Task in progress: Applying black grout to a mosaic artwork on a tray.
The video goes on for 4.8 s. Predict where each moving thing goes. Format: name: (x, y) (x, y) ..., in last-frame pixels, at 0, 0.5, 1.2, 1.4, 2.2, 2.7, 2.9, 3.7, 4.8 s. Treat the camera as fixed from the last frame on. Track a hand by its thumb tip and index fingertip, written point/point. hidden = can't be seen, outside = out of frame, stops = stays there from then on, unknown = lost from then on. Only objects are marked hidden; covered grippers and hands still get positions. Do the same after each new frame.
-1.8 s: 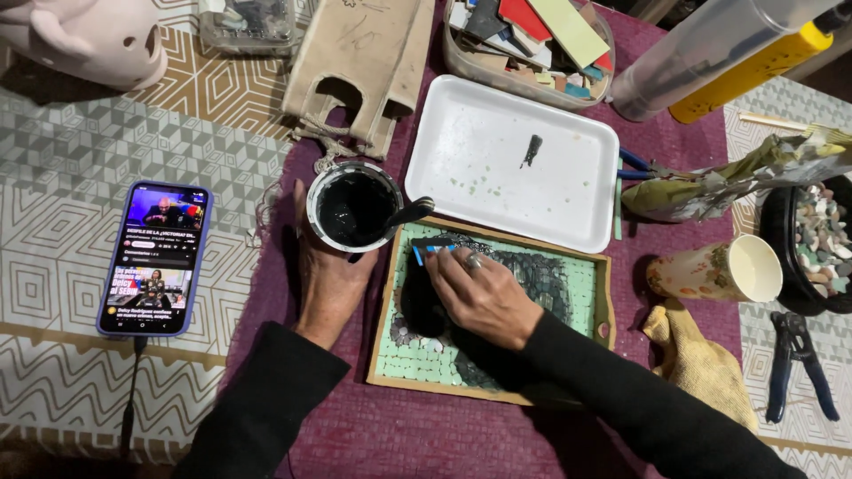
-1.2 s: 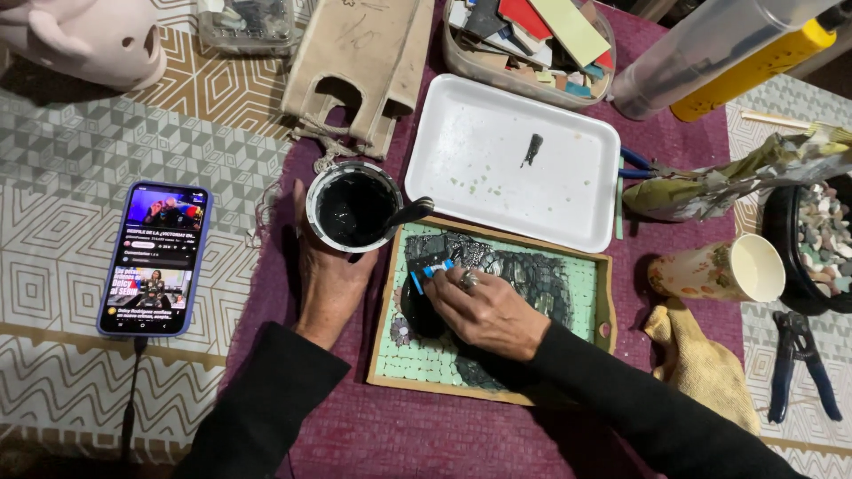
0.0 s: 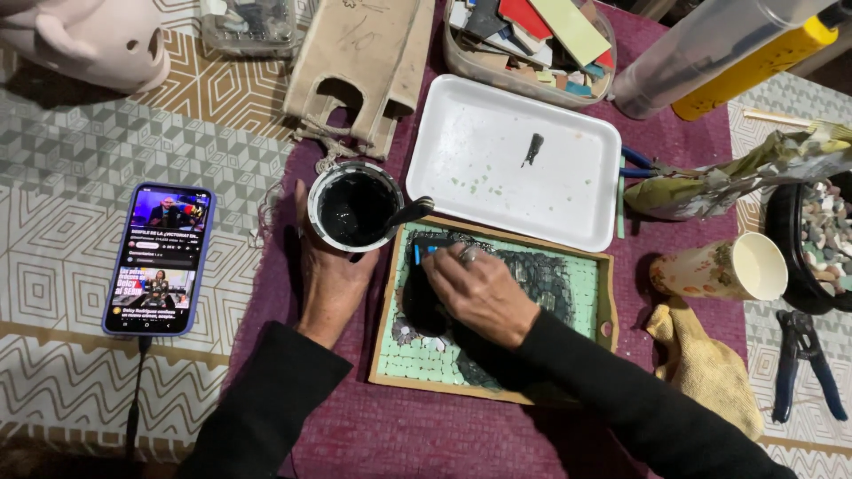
small blue grout spreader: (430, 253) (422, 308) (434, 318) (432, 292) (411, 317) (450, 318) (440, 308) (405, 273) (408, 276)
right hand: (437, 269)/(434, 267) (429, 327)/(424, 326) (451, 346)/(433, 328) (458, 308)/(441, 293) (429, 343)/(414, 332) (466, 315)/(469, 320) (434, 315)/(436, 322) (421, 268)/(407, 269) (416, 272)/(413, 270)

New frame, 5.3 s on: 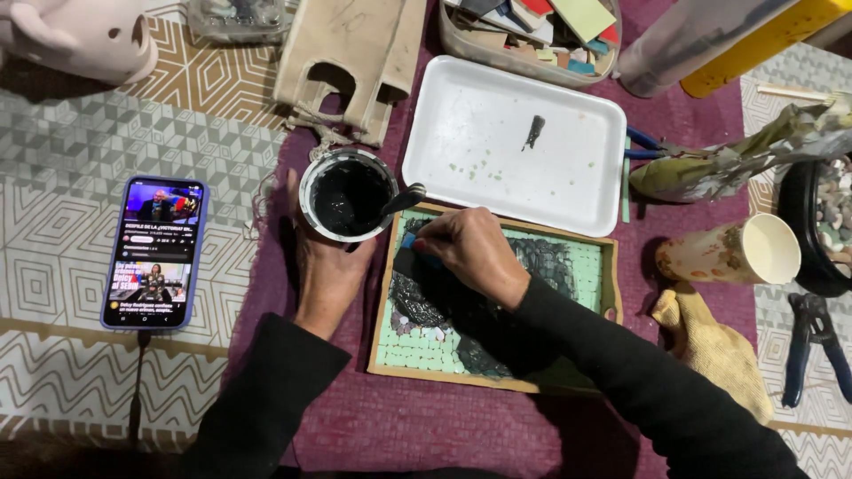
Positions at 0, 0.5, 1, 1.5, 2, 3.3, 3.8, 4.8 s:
small blue grout spreader: (411, 251) (415, 236) (421, 246) (421, 233) hidden (409, 238) (413, 239) (429, 275)
right hand: (422, 248)/(416, 246) (429, 238)/(422, 235) (434, 245)/(430, 242) (431, 235)/(427, 230) (462, 333)/(447, 328) (430, 243)/(415, 235) (434, 244)/(421, 233) (459, 265)/(438, 268)

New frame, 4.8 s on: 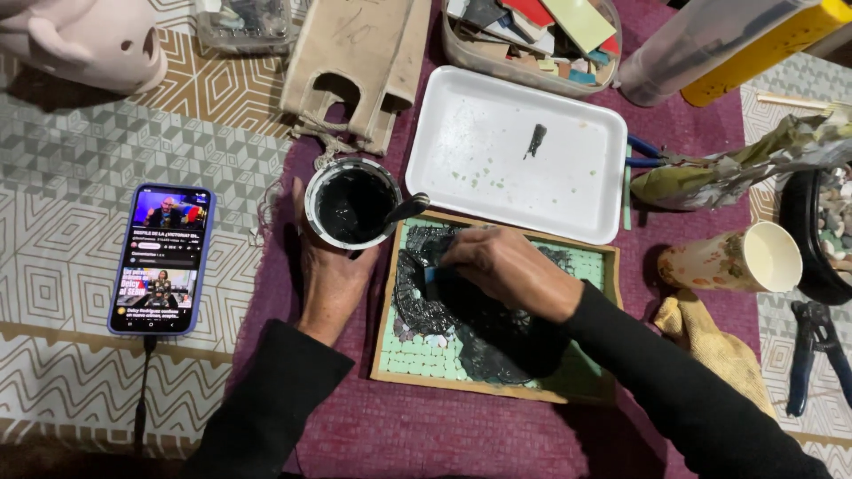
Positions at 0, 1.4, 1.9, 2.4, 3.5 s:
small blue grout spreader: (431, 279) (420, 256) (428, 261) (442, 258) (439, 256)
right hand: (460, 269)/(440, 272) (435, 258)/(460, 256) (439, 263)/(465, 266) (453, 264)/(481, 276) (448, 266)/(474, 272)

